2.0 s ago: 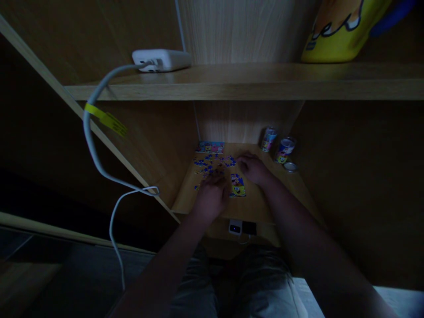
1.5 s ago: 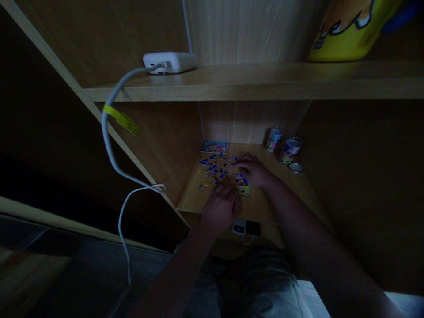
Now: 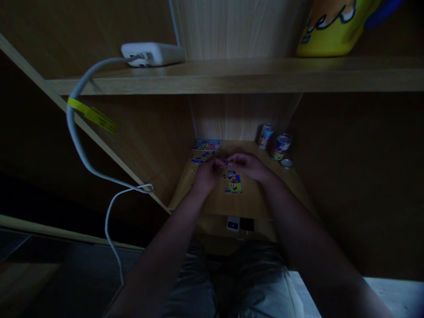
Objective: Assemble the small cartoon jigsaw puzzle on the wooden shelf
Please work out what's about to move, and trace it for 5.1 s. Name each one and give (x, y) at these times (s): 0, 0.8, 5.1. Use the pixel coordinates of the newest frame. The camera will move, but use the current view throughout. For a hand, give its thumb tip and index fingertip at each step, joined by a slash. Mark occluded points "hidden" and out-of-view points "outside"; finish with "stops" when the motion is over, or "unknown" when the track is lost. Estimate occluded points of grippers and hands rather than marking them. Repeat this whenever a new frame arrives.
left hand: (223, 167)/(224, 168) (239, 186)/(239, 182) unknown
right hand: (229, 165)/(228, 164) (237, 172)/(237, 172) (236, 164)/(244, 170)

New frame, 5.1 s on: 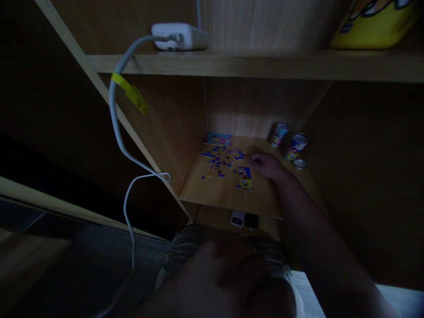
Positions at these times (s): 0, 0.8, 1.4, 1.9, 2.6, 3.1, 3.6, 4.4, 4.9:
right hand: (247, 160)/(255, 167) (245, 159)/(254, 166) (245, 160)/(254, 167) (245, 158)/(244, 161) (241, 159)/(237, 157) (235, 159)/(230, 156) (240, 158)/(237, 161) (242, 156)/(242, 163) (241, 157)/(238, 160)

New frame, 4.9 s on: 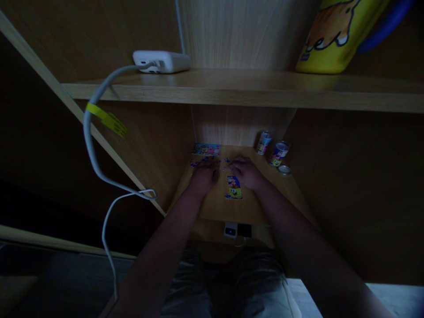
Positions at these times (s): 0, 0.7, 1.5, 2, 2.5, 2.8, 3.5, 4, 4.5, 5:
pink jigsaw piece: (225, 170) (224, 171) (229, 177) (228, 182) stops
left hand: (218, 171)/(220, 172) (221, 175)/(222, 175) (221, 177)/(222, 178) (227, 185)/(225, 184) (229, 186)/(229, 183) (228, 186)/(230, 186) (229, 186)/(231, 187) (224, 179)/(229, 181) (204, 163)/(208, 163) (197, 179)/(203, 180)
right hand: (230, 167)/(228, 170) (226, 170)/(223, 173) (230, 180)/(230, 176) (232, 184)/(232, 176) (232, 185)/(232, 176) (232, 185)/(232, 176) (232, 184)/(231, 177) (231, 180)/(232, 176) (245, 163)/(241, 164) (244, 165)/(240, 166)

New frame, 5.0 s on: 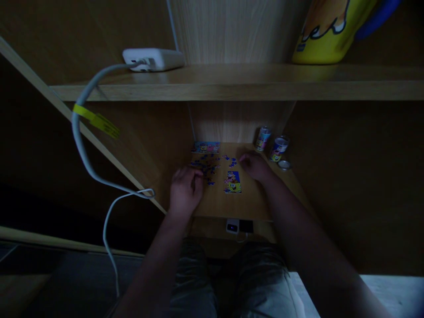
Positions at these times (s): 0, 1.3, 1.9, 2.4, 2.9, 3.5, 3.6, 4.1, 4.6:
left hand: (196, 177)/(201, 178) (202, 222)/(208, 207) stops

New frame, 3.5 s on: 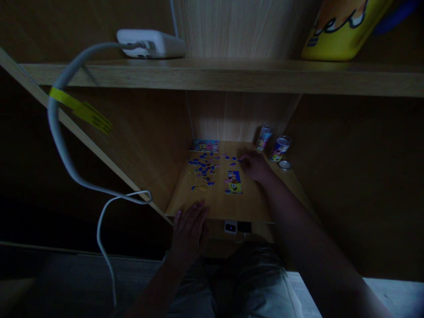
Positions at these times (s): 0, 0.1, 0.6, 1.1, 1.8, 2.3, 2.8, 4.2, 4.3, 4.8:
blue jigsaw piece: (233, 164) (233, 164) (233, 164) (233, 164) (239, 167) (238, 166) (236, 164) (233, 171) (235, 170) (233, 175)
right hand: (243, 163)/(239, 162) (243, 163)/(239, 162) (243, 163)/(239, 162) (238, 163)/(233, 164) (242, 164)/(239, 165) (239, 168)/(240, 169) (238, 167)/(238, 165) (232, 174)/(233, 175) (233, 171)/(234, 172) (233, 177)/(233, 178)

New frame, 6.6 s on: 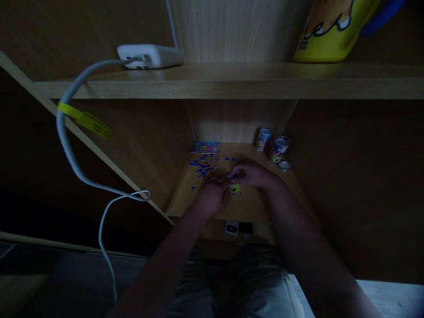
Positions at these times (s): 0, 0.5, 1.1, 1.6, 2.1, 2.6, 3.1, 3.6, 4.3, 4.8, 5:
left hand: (228, 189)/(234, 186) (227, 190)/(233, 186) (228, 190)/(233, 186) (227, 190)/(233, 186) (228, 190)/(232, 187) (228, 190)/(233, 185) (230, 190)/(238, 182) (231, 192)/(238, 182) (232, 193)/(238, 182) (232, 180)/(236, 178) (233, 177)/(235, 177)
right hand: (231, 183)/(232, 180) (231, 182)/(232, 181) (233, 177)/(234, 181) (232, 182)/(233, 181) (233, 177)/(232, 180) (233, 180)/(233, 181) (233, 179)/(233, 180) stops

